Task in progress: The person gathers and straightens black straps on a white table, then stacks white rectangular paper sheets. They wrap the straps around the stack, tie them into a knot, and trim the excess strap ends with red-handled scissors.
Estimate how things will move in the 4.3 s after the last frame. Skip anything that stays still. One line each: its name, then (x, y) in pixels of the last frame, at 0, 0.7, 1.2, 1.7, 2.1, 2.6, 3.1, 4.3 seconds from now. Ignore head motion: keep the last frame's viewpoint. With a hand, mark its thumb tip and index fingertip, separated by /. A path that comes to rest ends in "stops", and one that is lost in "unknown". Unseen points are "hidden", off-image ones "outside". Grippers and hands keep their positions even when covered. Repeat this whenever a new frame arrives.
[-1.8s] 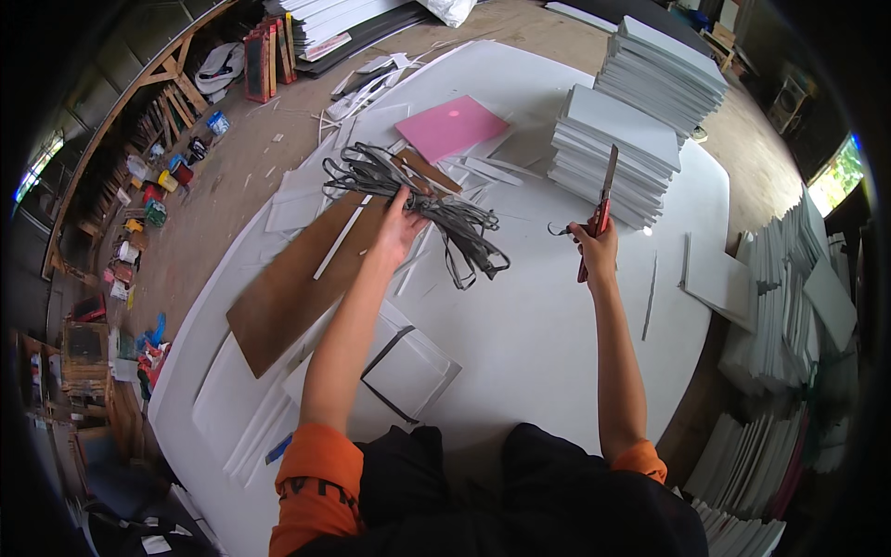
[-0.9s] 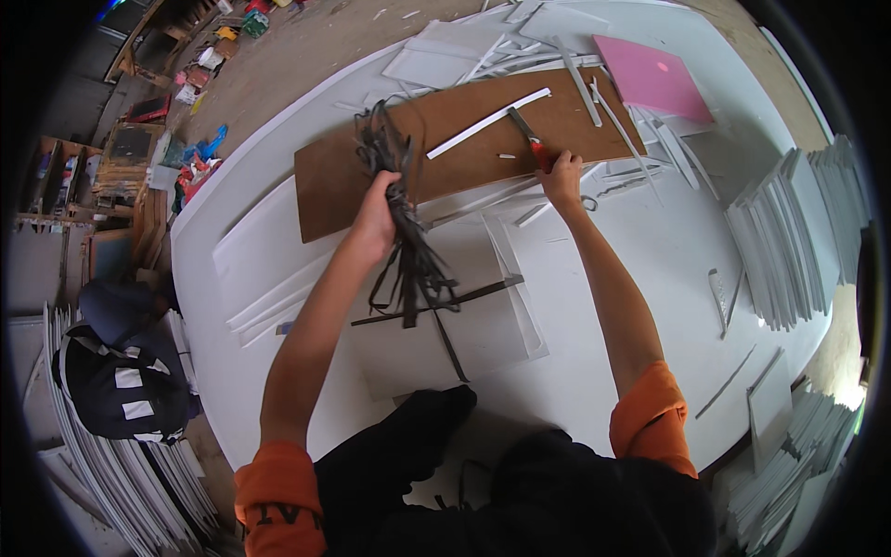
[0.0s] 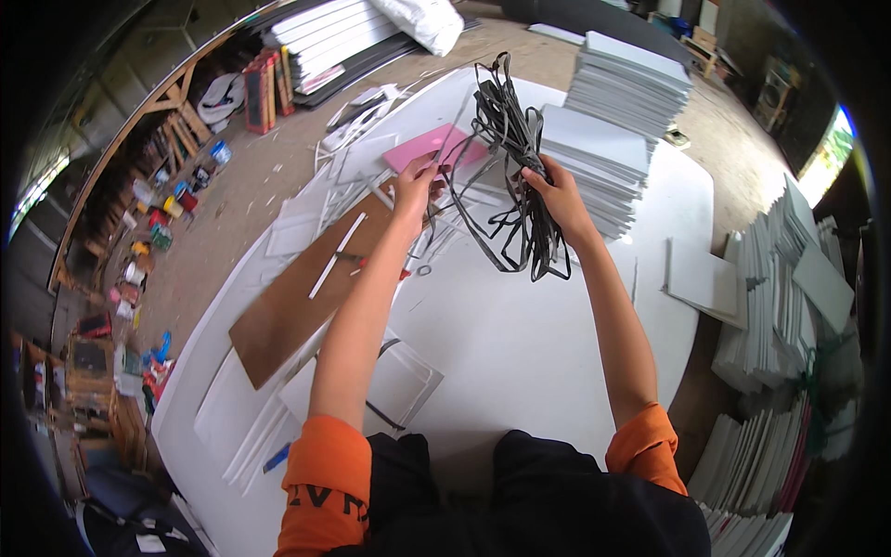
bundle of black straps: (518, 167) (582, 216) (582, 242) (550, 268) (530, 284) (540, 279) (529, 288) (463, 299)
left hand: (434, 169)/(434, 160) (423, 214)/(427, 208) (373, 165)/(374, 158) (452, 202)/(458, 194) (467, 228)/(460, 222) (383, 201)/(385, 207) (465, 221)/(455, 221) (386, 270)/(380, 278)
right hand: (526, 172)/(525, 166) (584, 206)/(594, 217) (609, 217)/(618, 222) (567, 228)/(594, 196) (559, 224)/(560, 230) (766, 278)/(764, 277) (553, 228)/(548, 238) (483, 337)/(475, 318)

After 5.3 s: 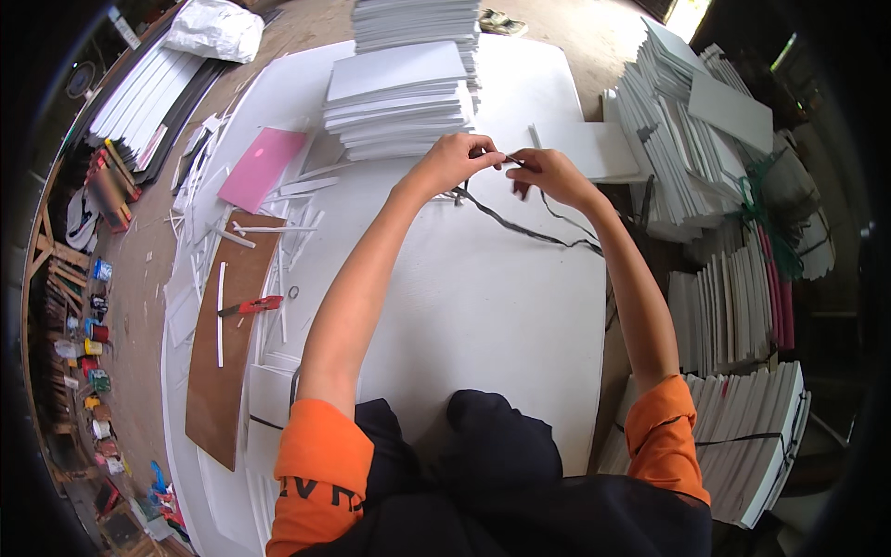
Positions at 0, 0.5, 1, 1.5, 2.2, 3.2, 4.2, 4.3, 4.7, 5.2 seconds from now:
bundle of black straps: (515, 216) (475, 205) (417, 236) (452, 232) (439, 217) (434, 231) (421, 252) (431, 251) (421, 258) (432, 238)
left hand: (497, 159)/(489, 165) (323, 172)/(335, 179) (356, 186)/(345, 194) (298, 190)/(295, 203) (298, 175)/(296, 195) (313, 183)/(311, 200) (303, 189)/(293, 197) (299, 197)/(295, 206) (391, 192)/(381, 203) (288, 176)/(280, 195)
right hand: (517, 173)/(516, 163) (587, 76)/(578, 82) (401, 168)/(401, 177) (554, 153)/(570, 153) (603, 104)/(601, 111) (580, 140)/(584, 142) (658, 115)/(649, 124) (656, 144)/(654, 150) (429, 197)/(434, 202) (687, 164)/(687, 175)

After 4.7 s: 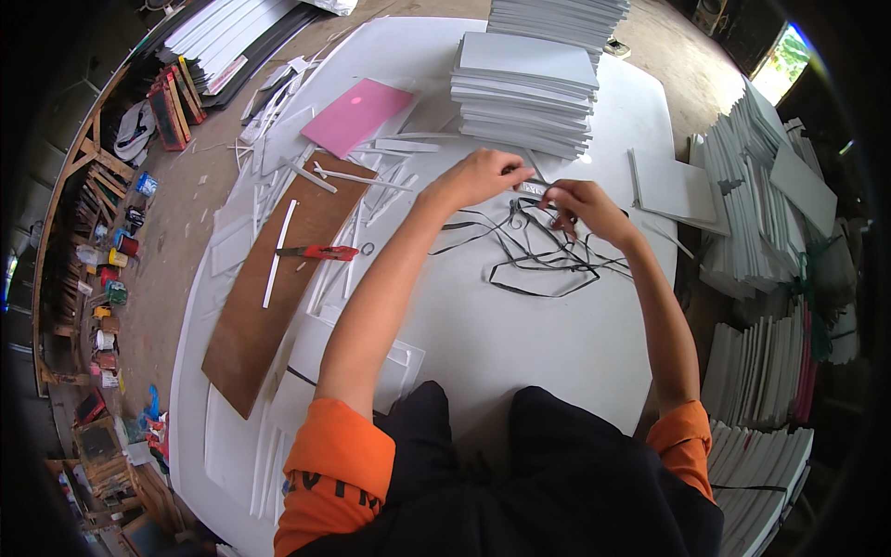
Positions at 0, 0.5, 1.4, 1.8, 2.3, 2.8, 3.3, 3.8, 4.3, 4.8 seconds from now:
bundle of black straps: (536, 248) (543, 231) (537, 220) (512, 146) (496, 198) (507, 205) (521, 218) (511, 243) (531, 238) (601, 253)
left hand: (525, 174)/(508, 182) (417, 126)/(399, 143) (409, 140)/(398, 136) outside (380, 30)/(374, 30) (465, 33)/(456, 46) (358, 72)/(355, 73) (466, 198)/(464, 184) (431, 238)/(423, 237) (407, 193)/(411, 201)
right hand: (562, 191)/(559, 197) (764, 228)/(761, 238) (757, 197)/(749, 204) (814, 139)/(805, 151) (653, 148)/(655, 149) (519, 83)/(503, 93) (657, 118)/(642, 126) (602, 194)/(600, 199) (551, 280)/(556, 253) (743, 300)/(746, 295)

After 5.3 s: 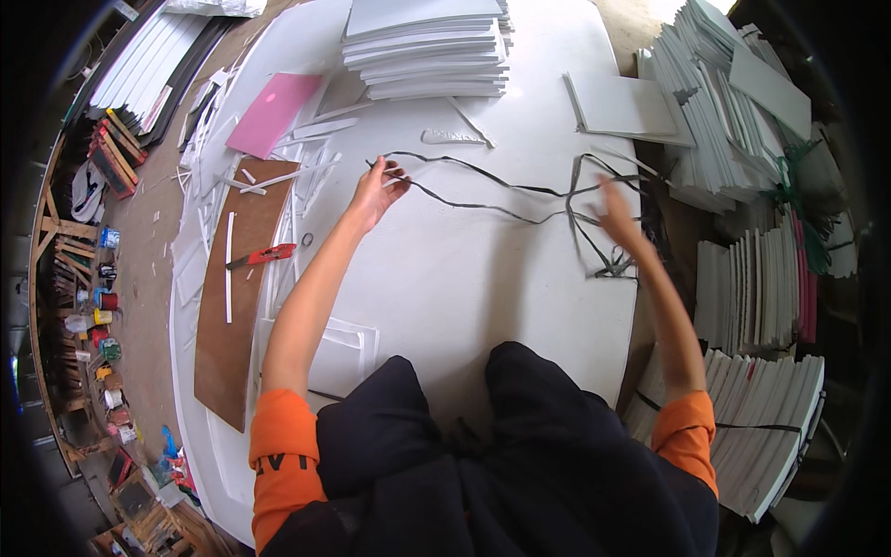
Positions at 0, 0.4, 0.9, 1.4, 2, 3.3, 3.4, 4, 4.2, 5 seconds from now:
bundle of black straps: (571, 206) (545, 203) (539, 225) (505, 214) (460, 182) (470, 218) (464, 215) (444, 222) (433, 223) (428, 214)
left hand: (376, 158)/(395, 169) (415, 204)/(416, 221) (329, 187)/(340, 191) (263, 222)/(260, 224) (262, 194)/(266, 194) (423, 234)/(423, 222) (403, 234)/(405, 224) (363, 232)/(356, 202) (433, 239)/(429, 212) (319, 225)/(310, 199)
right hand: (589, 210)/(599, 177) (421, 220)/(411, 180) (457, 245)/(462, 238) (558, 216)/(563, 214) (571, 198)/(580, 205) (631, 164)/(626, 179) (632, 167)/(628, 181) (638, 223)/(658, 190) (560, 215)/(573, 171) (518, 197)/(522, 196)

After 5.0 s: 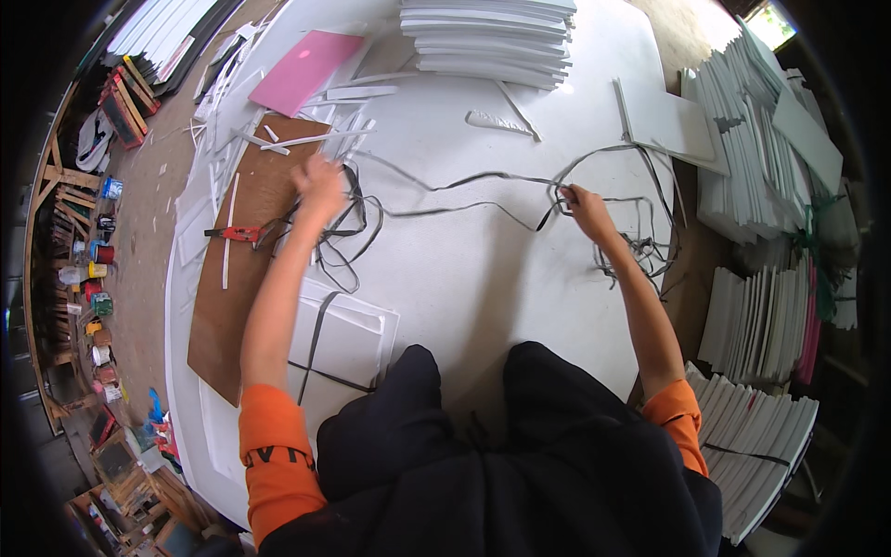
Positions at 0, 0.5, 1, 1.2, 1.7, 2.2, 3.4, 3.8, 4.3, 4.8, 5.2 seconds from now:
bundle of black straps: (466, 198) (465, 210) (430, 210) (418, 201) (360, 206) (382, 207) (353, 212) (396, 198) (585, 196) (477, 210) (544, 212)
left hand: (345, 193)/(339, 164) (402, 178)/(400, 177) (485, 211)/(483, 191) (380, 167)/(383, 179) (302, 189)/(290, 173) (504, 190)/(498, 186) (367, 255)/(365, 256) (332, 226)/(345, 237) (477, 152)/(485, 174) (297, 201)/(308, 211) (435, 185)/(441, 198)
right hand: (561, 196)/(565, 195) (555, 209)/(557, 210) (528, 220)/(539, 219) (569, 214)/(581, 214) (667, 195)/(671, 201) (567, 188)/(579, 194) (425, 212)/(410, 181) (572, 185)/(571, 181) (629, 233)/(653, 202) (494, 208)/(489, 189) (459, 279)/(454, 225)

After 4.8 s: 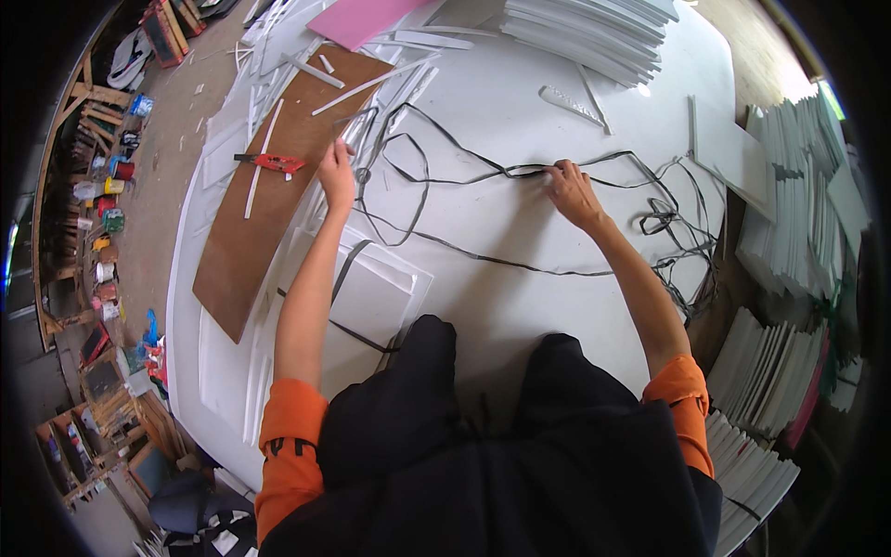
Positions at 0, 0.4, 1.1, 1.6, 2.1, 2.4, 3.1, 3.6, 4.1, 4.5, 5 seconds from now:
bundle of black straps: (536, 188) (604, 208) (617, 227) (682, 252) (652, 251) (650, 226) (693, 142) (608, 143) (623, 125) (642, 169) (763, 267)
left hand: (346, 138)/(355, 150) (500, 152)/(501, 167) (431, 136)/(441, 152) (485, 112)/(497, 130) (360, 118)/(376, 125) (272, 144)/(285, 144) (221, 49)/(230, 52) (332, 67)/(297, 59) (559, 138)/(557, 103) (499, 133)/(489, 130) (286, 24)/(288, 23)
right hand: (551, 190)/(549, 169) (502, 254)/(508, 198) (496, 271)/(488, 232) (756, 317)/(770, 326) (508, 231)/(509, 210) (669, 231)/(670, 229) (809, 250)/(813, 259) (694, 197)/(695, 210) (673, 183)/(679, 201) (685, 192)/(691, 214) (823, 236)/(819, 248)

